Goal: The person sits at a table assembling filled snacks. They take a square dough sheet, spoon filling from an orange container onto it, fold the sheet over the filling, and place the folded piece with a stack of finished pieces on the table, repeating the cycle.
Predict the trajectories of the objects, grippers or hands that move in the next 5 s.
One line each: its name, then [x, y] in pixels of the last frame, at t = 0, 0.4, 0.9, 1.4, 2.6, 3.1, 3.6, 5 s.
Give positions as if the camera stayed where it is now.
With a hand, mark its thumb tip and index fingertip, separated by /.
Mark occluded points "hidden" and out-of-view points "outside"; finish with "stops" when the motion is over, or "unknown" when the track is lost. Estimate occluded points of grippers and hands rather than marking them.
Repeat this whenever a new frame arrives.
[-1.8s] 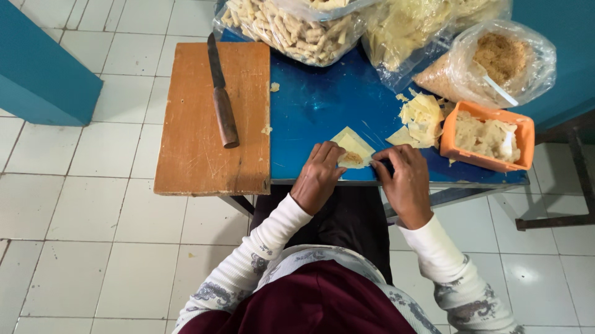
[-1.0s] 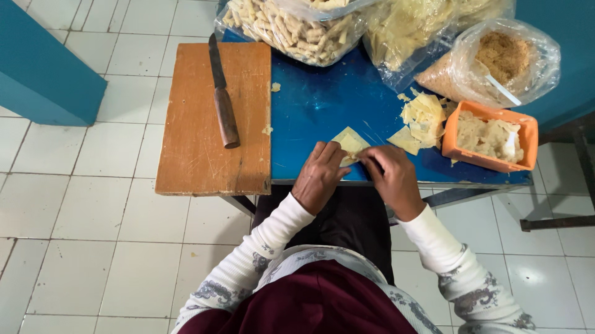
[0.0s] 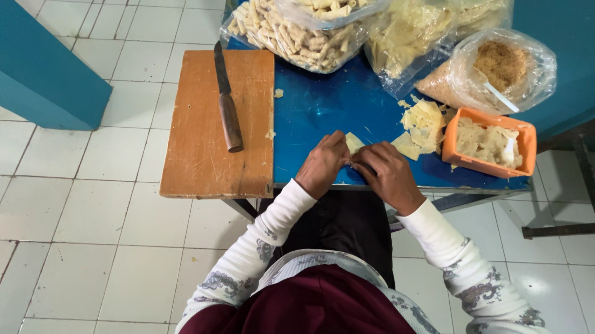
pale dough wrapper: hidden [350, 157] [350, 157] [350, 157] [370, 142] [351, 155] stops
white plastic filling spoon: [499, 95] [499, 95] [499, 95] [499, 95] [495, 93] [496, 100] [491, 97] [508, 83]
left hand: [349, 161]/[345, 157] [345, 153]/[343, 151] [348, 156]/[343, 148] [340, 157]/[335, 142] [366, 147]/[360, 135] [333, 156]/[333, 134] [327, 157]/[323, 132] [340, 167]/[341, 141]
right hand: [354, 164]/[358, 158] [355, 155]/[355, 149] [359, 160]/[354, 148] [366, 138]/[348, 114] [516, 102]/[517, 101] [510, 108]/[511, 106] [511, 115]/[509, 105] [538, 96]/[528, 96]

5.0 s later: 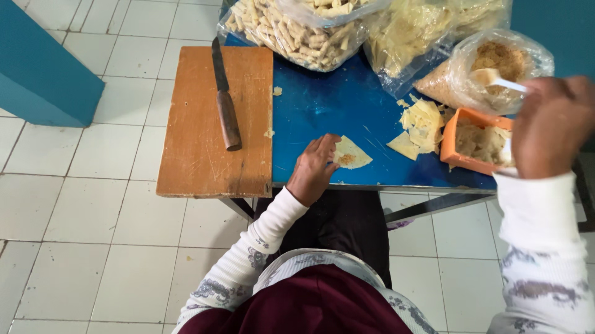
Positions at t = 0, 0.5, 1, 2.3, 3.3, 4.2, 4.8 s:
pale dough wrapper: [351, 155] [350, 155] [347, 154] [345, 152] [339, 141] [342, 145] [346, 144]
left hand: [338, 166]/[339, 140] [340, 164]/[338, 144] [343, 167]/[339, 147] [339, 162]/[337, 156] [326, 152]/[326, 144] [340, 156]/[339, 132] [344, 153]/[338, 139]
right hand: [533, 97]/[524, 97] [370, 163]/[372, 153] [361, 160]/[360, 146] [348, 163]/[348, 156] [357, 150]/[344, 127] [353, 148]/[350, 129] [355, 145]/[350, 138]

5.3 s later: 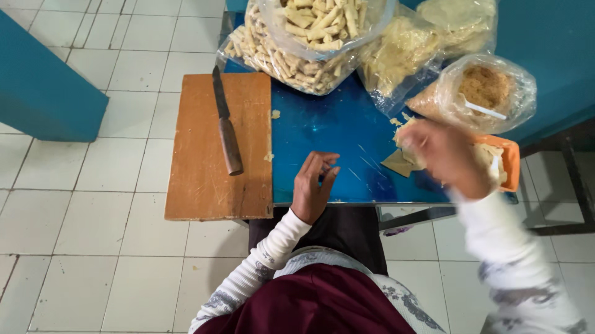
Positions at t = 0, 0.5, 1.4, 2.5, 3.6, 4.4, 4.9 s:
pale dough wrapper: [398, 163] [367, 165] [346, 174] [341, 178] [338, 174] [346, 171] [346, 171]
left hand: [336, 167]/[336, 157] [365, 168]/[363, 153] [330, 176]/[332, 164] [327, 180]/[331, 170] [326, 191]/[333, 174] [338, 201]/[337, 179] [340, 206]/[339, 180]
right hand: [404, 140]/[402, 135] [376, 156]/[372, 158] [411, 149]/[417, 145] [338, 178]/[338, 164] [337, 171]/[337, 166] [445, 187]/[455, 176] [428, 187]/[437, 171]

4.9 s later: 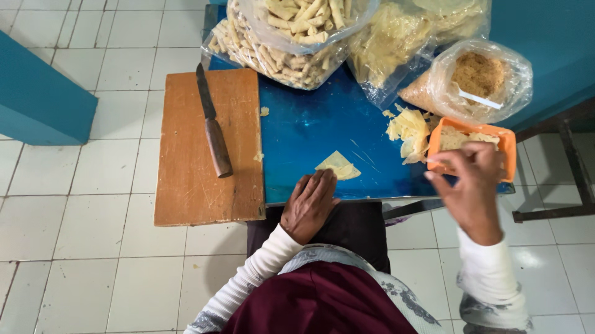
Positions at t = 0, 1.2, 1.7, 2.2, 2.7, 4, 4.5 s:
white plastic filling spoon: [478, 99] [478, 99] [474, 109] [481, 103] [360, 167] [475, 104] [475, 104]
left hand: [336, 200]/[334, 175] [343, 193]/[340, 177] [342, 192]/[340, 178] [340, 188]/[340, 175] [323, 174]/[312, 169] [325, 168]/[321, 165] [325, 169]/[324, 163]
right hand: [424, 178]/[433, 162] [497, 101]/[492, 95] [493, 114]/[487, 110] [501, 117]/[499, 109] [379, 171]/[376, 166] [394, 155]/[395, 148] [363, 171]/[367, 170]

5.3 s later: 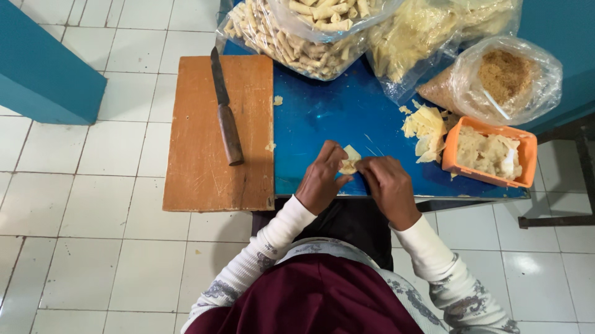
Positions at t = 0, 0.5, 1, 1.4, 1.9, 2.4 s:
left hand: [351, 177]/[346, 160] [343, 156]/[342, 159] [338, 157]/[340, 158] [348, 162]/[346, 159] [347, 163]/[346, 155] [342, 153]/[345, 147]
right hand: [361, 168]/[361, 165] [359, 162]/[353, 155] [352, 169]/[352, 163] [353, 162]/[354, 155] [353, 161]/[356, 155] [361, 158]/[354, 147]

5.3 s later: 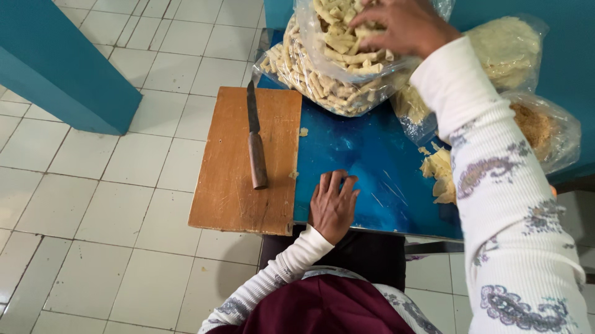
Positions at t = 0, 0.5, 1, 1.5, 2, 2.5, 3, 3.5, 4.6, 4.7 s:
stack of yellow dough sheets: hidden hidden hidden hidden hidden hidden hidden [431, 111] [361, 169] [359, 168]
left hand: [357, 192]/[355, 179] [358, 193]/[354, 180] [355, 193]/[352, 180] [353, 191]/[351, 179] [354, 192]/[352, 180] [354, 192]/[352, 180] [352, 191]/[350, 179] [351, 190]/[349, 179] [354, 182]/[363, 166] [354, 184]/[359, 166]

